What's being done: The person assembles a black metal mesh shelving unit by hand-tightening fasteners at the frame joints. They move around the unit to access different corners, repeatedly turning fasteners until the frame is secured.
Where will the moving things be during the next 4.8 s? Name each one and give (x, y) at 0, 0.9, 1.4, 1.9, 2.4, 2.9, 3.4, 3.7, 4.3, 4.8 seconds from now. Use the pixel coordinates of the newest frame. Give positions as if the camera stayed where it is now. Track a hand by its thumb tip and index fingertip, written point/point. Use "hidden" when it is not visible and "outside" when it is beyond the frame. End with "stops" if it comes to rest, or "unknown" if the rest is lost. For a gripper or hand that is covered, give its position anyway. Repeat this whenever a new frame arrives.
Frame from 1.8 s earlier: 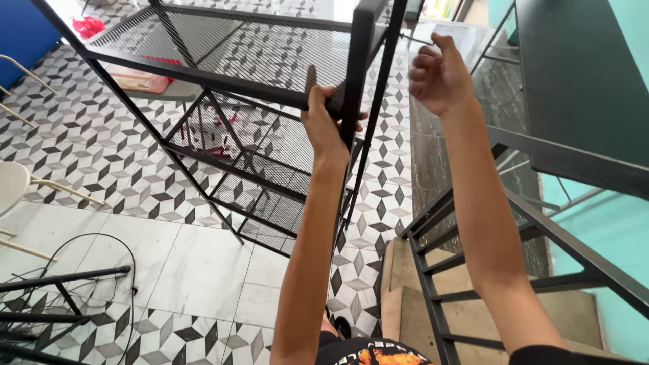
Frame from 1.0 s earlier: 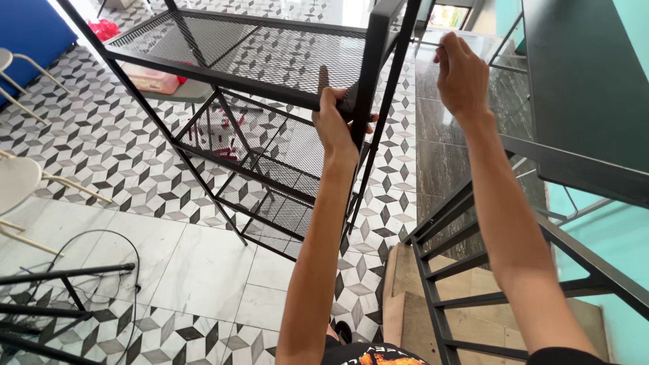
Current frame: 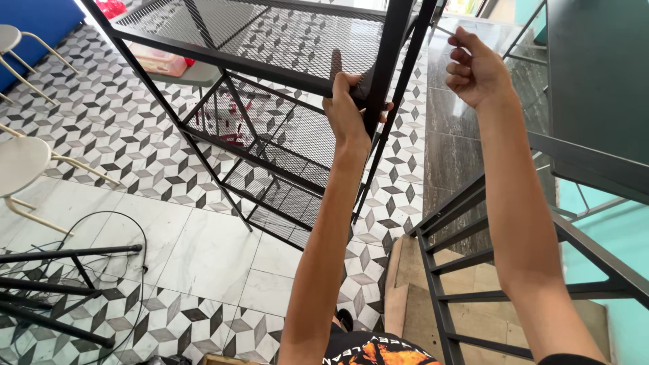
silver hex key: (446, 31) (448, 28) (448, 29) (429, 66) (405, 114) (401, 111) (404, 108) (405, 107) (402, 106) (398, 107)
black mesh shelf panel: (260, 39) (261, 35) (257, 36) (257, 39) (259, 46) (253, 40) (253, 39) (252, 38) (243, 34) (239, 39)
right hand: (458, 29)/(452, 46) (462, 26)/(464, 45) (461, 25)/(463, 43) (476, 84)/(456, 104) (418, 113)/(404, 130) (412, 111)/(409, 132) (415, 109)/(414, 127) (415, 113)/(430, 130) (407, 114)/(440, 123) (407, 114)/(435, 116)

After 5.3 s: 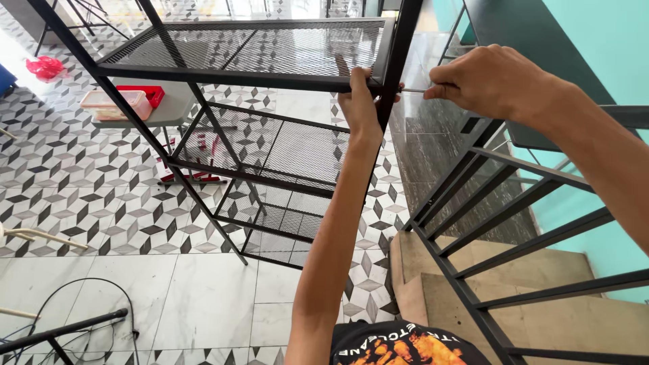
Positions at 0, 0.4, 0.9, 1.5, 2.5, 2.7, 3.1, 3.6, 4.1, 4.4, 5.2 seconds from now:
black mesh shelf panel: (248, 51) (244, 51) (245, 54) (236, 49) (236, 43) (237, 44) (240, 43) (242, 41) (240, 41) (236, 43) (235, 46)
right hand: (427, 96)/(448, 91) (423, 98)/(450, 99) (427, 94)/(450, 109) (430, 90)/(427, 113) (432, 105)/(430, 123) (436, 107)/(429, 122) (431, 111)/(448, 124) (441, 96)/(441, 98) (424, 99)/(416, 92) (423, 76)/(421, 102) (429, 85)/(436, 104)

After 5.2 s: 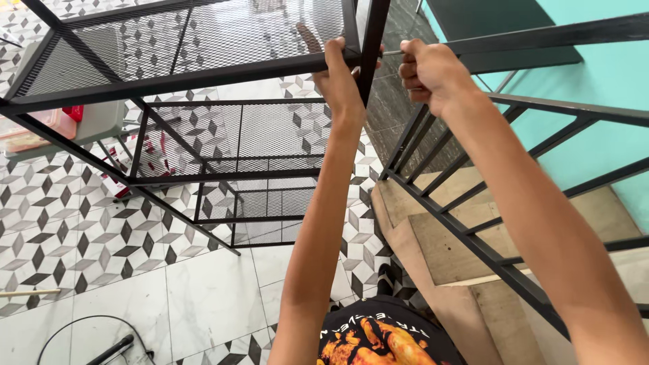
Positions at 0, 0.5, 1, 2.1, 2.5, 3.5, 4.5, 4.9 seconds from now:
black mesh shelf panel: (185, 43) (180, 38) (184, 37) (180, 36) (184, 39) (187, 37) (189, 40) (201, 42)
left hand: (339, 40)/(364, 40) (337, 38)/(364, 39) (335, 42)/(371, 54) (342, 45)/(382, 45) (340, 44)/(382, 48) stops
right hand: (405, 42)/(417, 62) (412, 28)/(409, 54) (407, 37)/(411, 69) (415, 42)/(411, 57) (408, 42)/(405, 56) (403, 49)/(422, 47) (395, 45)/(401, 66) (397, 39)/(395, 55)

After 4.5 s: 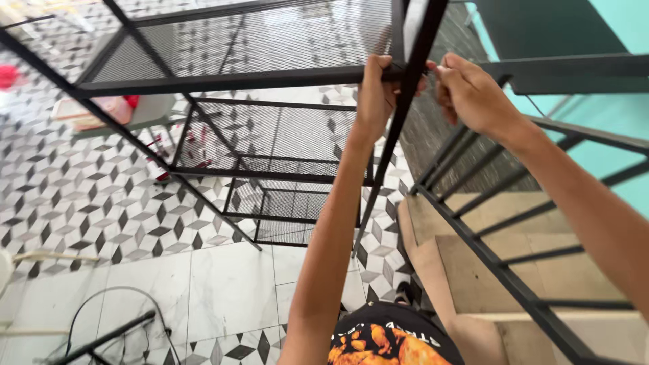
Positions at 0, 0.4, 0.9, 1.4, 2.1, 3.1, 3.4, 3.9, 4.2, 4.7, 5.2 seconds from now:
silver hex key: (436, 68) (436, 67) (460, 70) (449, 72) (448, 69) (437, 67) (445, 68) (439, 65) (443, 70) stops
black mesh shelf panel: (238, 46) (249, 49) (265, 48) (274, 53) (285, 74) (277, 57) (274, 59) (267, 62) (268, 58) stops
left hand: (382, 55)/(424, 65) (381, 53)/(424, 67) (375, 54)/(412, 63) (372, 55)/(414, 64) (375, 51)/(414, 59) (376, 49)/(415, 61) (377, 50)/(414, 58) (377, 51)/(413, 54) (376, 51)/(411, 53) (371, 53)/(407, 60) (374, 53)/(414, 60)
right hand: (442, 64)/(446, 86) (444, 58)/(441, 73) (446, 65)/(449, 72) (461, 67)/(466, 89) (461, 60)/(465, 82) (450, 74)/(465, 61) (455, 74)/(492, 66) (454, 72)/(476, 59) (459, 68)/(472, 65) (468, 69)/(464, 88) (460, 76)/(465, 94)

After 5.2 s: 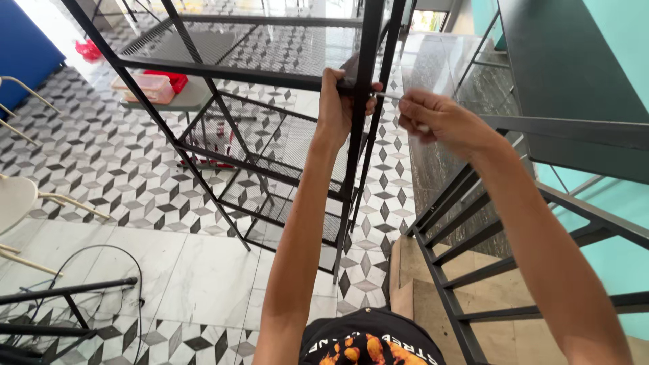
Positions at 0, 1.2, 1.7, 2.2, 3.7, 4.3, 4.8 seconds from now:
silver hex key: (392, 96) (392, 104) (380, 144) (398, 110) (380, 118) (380, 115) (384, 114)
black mesh shelf panel: (243, 49) (238, 48) stops
right hand: (403, 102)/(408, 120) (403, 90)/(405, 100) (375, 151)/(375, 132) (393, 117)/(392, 109) (384, 97)/(383, 106) stops

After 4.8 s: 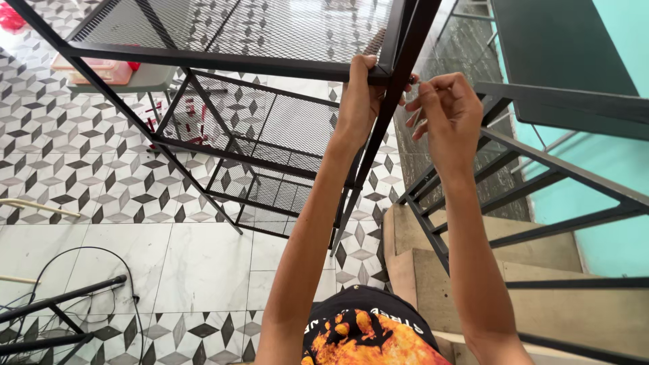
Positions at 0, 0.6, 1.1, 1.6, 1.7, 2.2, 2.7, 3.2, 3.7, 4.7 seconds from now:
silver hex key: (421, 103) (421, 107) (416, 83) (420, 86) (420, 84) (418, 83) (418, 82) (410, 90) (417, 86) (418, 92)
left hand: (368, 55)/(408, 73) (363, 55)/(398, 69) (364, 57)/(402, 72) (365, 59)/(400, 73) (365, 57)/(395, 70) (366, 57)/(406, 70) (364, 54)/(403, 71) (366, 54)/(406, 69) (367, 55)/(408, 65) (369, 76)/(395, 75)
right hand: (424, 81)/(423, 89) (419, 79)/(412, 92) (416, 81)/(411, 91) (412, 100)/(401, 91) (417, 93)/(406, 77) (420, 87)/(414, 106) (423, 70)/(413, 79) (413, 88)/(415, 92) (419, 105)/(398, 96) (411, 90)/(405, 92)

